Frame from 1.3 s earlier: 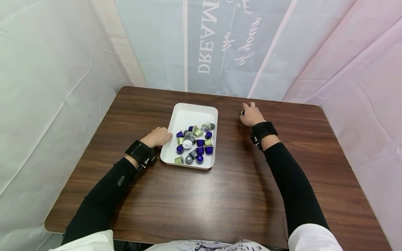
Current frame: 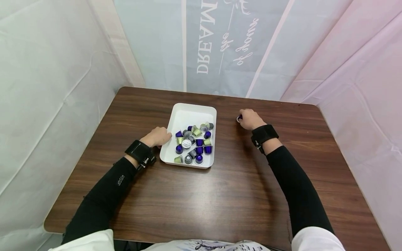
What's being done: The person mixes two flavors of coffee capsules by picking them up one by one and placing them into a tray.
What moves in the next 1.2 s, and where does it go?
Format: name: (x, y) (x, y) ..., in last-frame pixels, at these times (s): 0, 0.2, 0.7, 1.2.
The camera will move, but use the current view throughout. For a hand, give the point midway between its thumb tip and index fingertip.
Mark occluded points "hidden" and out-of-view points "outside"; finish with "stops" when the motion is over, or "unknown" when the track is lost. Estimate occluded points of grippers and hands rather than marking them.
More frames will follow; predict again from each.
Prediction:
dark blue coffee capsule: (240, 118) (237, 117) (233, 118) (221, 125)
right hand: (242, 117) (240, 116) (235, 117) (223, 126)

